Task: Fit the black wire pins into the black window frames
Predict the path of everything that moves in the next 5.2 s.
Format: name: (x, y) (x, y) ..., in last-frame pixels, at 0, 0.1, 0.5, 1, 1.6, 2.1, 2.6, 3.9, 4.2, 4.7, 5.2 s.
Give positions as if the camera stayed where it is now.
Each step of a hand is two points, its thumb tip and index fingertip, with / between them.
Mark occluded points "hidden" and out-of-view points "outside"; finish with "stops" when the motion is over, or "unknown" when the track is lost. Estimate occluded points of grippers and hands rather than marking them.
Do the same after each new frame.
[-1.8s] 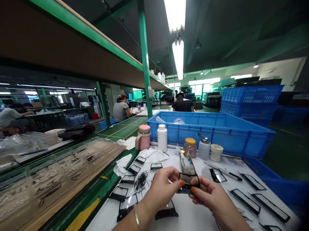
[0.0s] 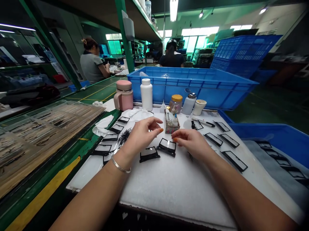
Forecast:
black window frame: (213, 139) (213, 139) (210, 137) (199, 125) (185, 124) (182, 129) (178, 134) (170, 130) stops
left hand: (162, 128)/(163, 123) (163, 129)/(163, 124) (167, 133)/(166, 129) (182, 154)/(186, 153) (187, 158)/(186, 160) (178, 142)/(182, 141) (174, 136)/(172, 136) (170, 133)/(172, 132) (171, 132)/(173, 132) (171, 131)/(172, 133) (167, 128)/(166, 118)
right hand: (176, 138)/(171, 138) (187, 132)/(182, 132) (210, 141)/(209, 134) (199, 127)/(198, 118) (187, 127)/(187, 119) (178, 129)/(181, 133) (179, 128)/(172, 130) (172, 136)/(166, 134) (173, 136)/(167, 136) (172, 135)/(167, 136) (172, 134)/(167, 135)

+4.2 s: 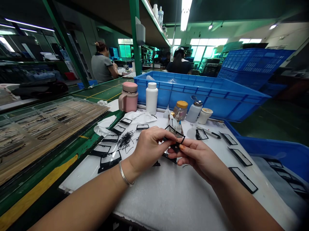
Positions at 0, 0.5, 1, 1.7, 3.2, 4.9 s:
left hand: (176, 140)/(178, 140) (175, 139)/(177, 142) (171, 135)/(171, 124) (174, 138)/(171, 133) (173, 139)/(171, 134) unknown

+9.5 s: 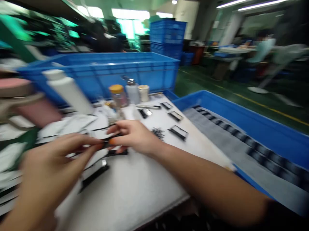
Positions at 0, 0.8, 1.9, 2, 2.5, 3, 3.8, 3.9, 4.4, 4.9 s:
black window frame: (109, 139) (104, 137) (103, 139) (103, 139) (101, 138) (100, 139) (104, 136) stops
right hand: (106, 142)/(105, 136) (102, 144)/(103, 135) (98, 145)/(102, 135) (98, 145)/(103, 134) (99, 138)/(100, 133) (98, 140)/(97, 133) (99, 142)/(105, 131) (99, 142)/(104, 132) (103, 140)/(106, 136) (103, 141)/(105, 137)

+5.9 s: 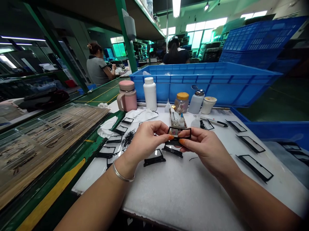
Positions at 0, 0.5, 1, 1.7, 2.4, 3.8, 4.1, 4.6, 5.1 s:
black window frame: (180, 135) (174, 158) (180, 174) stops
black window frame: (255, 167) (255, 167) (255, 167) (258, 168) (244, 158) (211, 124) (217, 124) (208, 130) (183, 136)
left hand: (173, 136)/(169, 136) (168, 154)/(166, 149) (174, 159)/(170, 160) (172, 143)/(166, 146) (176, 145)/(171, 147) (189, 152)/(191, 154) (195, 158)/(197, 159) (190, 136)/(198, 130) (174, 140)/(167, 137)
right hand: (178, 138)/(178, 135) (185, 130)/(184, 126) (216, 119)/(214, 117) (243, 160)/(234, 147) (235, 159)/(228, 141) (206, 122)/(207, 124) (207, 123)/(207, 124) (198, 127)/(198, 129) (186, 134)/(188, 136)

